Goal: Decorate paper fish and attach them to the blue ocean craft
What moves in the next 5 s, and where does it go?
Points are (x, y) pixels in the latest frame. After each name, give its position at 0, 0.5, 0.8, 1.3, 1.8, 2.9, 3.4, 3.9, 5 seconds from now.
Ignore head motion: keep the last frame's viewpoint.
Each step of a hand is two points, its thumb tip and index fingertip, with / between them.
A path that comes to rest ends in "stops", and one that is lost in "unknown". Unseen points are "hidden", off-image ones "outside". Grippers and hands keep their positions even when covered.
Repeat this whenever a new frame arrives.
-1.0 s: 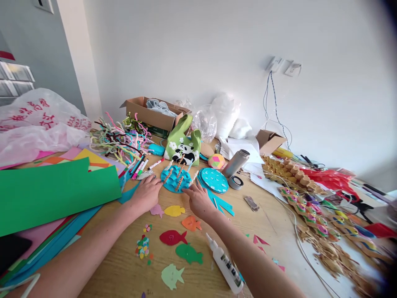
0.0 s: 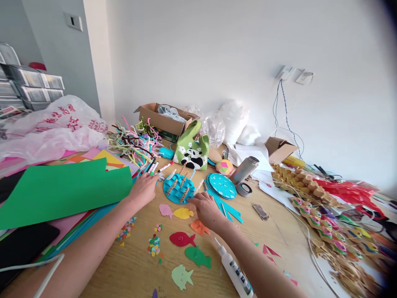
left hand: (153, 185)/(159, 178) (152, 184)/(158, 175) (156, 184)/(161, 176) (166, 173)/(168, 166) (166, 165)/(161, 166) unknown
right hand: (197, 206)/(185, 201) (196, 205)/(186, 202) (196, 205)/(186, 201) (195, 206)/(187, 202) (201, 203)/(198, 200) (191, 162)/(192, 163) (187, 162)/(187, 162) (187, 165)/(185, 165) (182, 164)/(183, 165)

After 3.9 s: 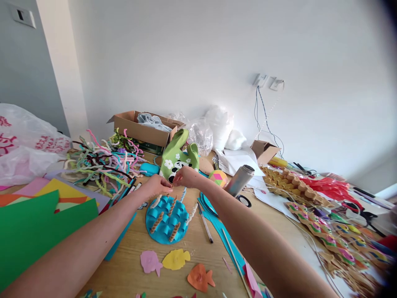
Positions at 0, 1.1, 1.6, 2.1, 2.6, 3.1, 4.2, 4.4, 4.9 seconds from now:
left hand: (172, 191)/(171, 189) (168, 191)/(167, 192) (168, 190)/(166, 190) (168, 191)/(168, 187) (175, 184)/(172, 181) (175, 182)/(172, 182) stops

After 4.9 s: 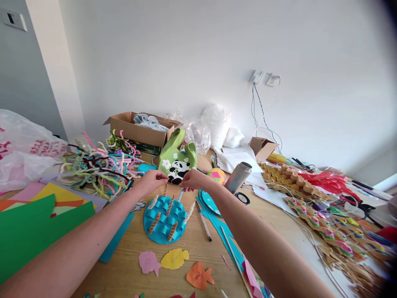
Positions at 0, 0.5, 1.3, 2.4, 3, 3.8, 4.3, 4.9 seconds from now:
orange paper fish: (199, 276) (199, 276) (199, 276) (199, 276) (198, 277) (200, 265) (192, 287) (186, 269)
left hand: (171, 181)/(168, 181) (170, 173)/(166, 170) (185, 241)/(185, 223) (179, 274)/(186, 274) (179, 274)/(186, 271) (180, 264)/(185, 259) (194, 282)/(183, 272) (181, 259)/(176, 256)
right hand: (179, 187)/(184, 190) (190, 175)/(194, 181) (240, 284)/(235, 285) (211, 291)/(195, 261) (208, 289)/(196, 266) (216, 270)/(208, 269) (204, 281)/(202, 284) (193, 292)/(198, 266)

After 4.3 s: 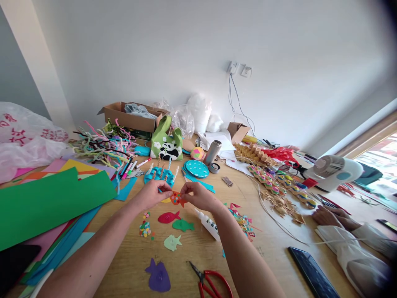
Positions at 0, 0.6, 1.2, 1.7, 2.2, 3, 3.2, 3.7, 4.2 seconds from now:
orange paper fish: (177, 199) (173, 191) (171, 188) (167, 185) (168, 183) (168, 176) (164, 176) (167, 177) (168, 179)
left hand: (177, 193)/(172, 194) (170, 187)/(168, 189) (168, 186)/(164, 186) (164, 185)/(163, 185) (158, 181)/(162, 176) (157, 160)/(162, 166) (156, 161)/(164, 168) (156, 163)/(166, 164) (161, 168)/(170, 168)
right hand: (183, 197)/(182, 198) (176, 195)/(180, 191) (173, 191)/(178, 189) (173, 187)/(175, 187) (177, 186)/(172, 189) (172, 174)/(172, 179) (172, 178)/(169, 181) (174, 177)/(172, 180) (172, 178)/(172, 181)

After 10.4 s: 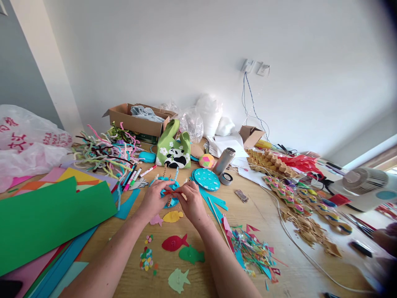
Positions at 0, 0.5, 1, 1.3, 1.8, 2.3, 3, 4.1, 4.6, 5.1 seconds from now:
right hand: (174, 192)/(173, 194) (174, 193)/(173, 195) (173, 193)/(171, 192) (172, 193)/(169, 191) (174, 192)/(172, 195) (175, 191)/(173, 193) (175, 193)/(171, 186) stops

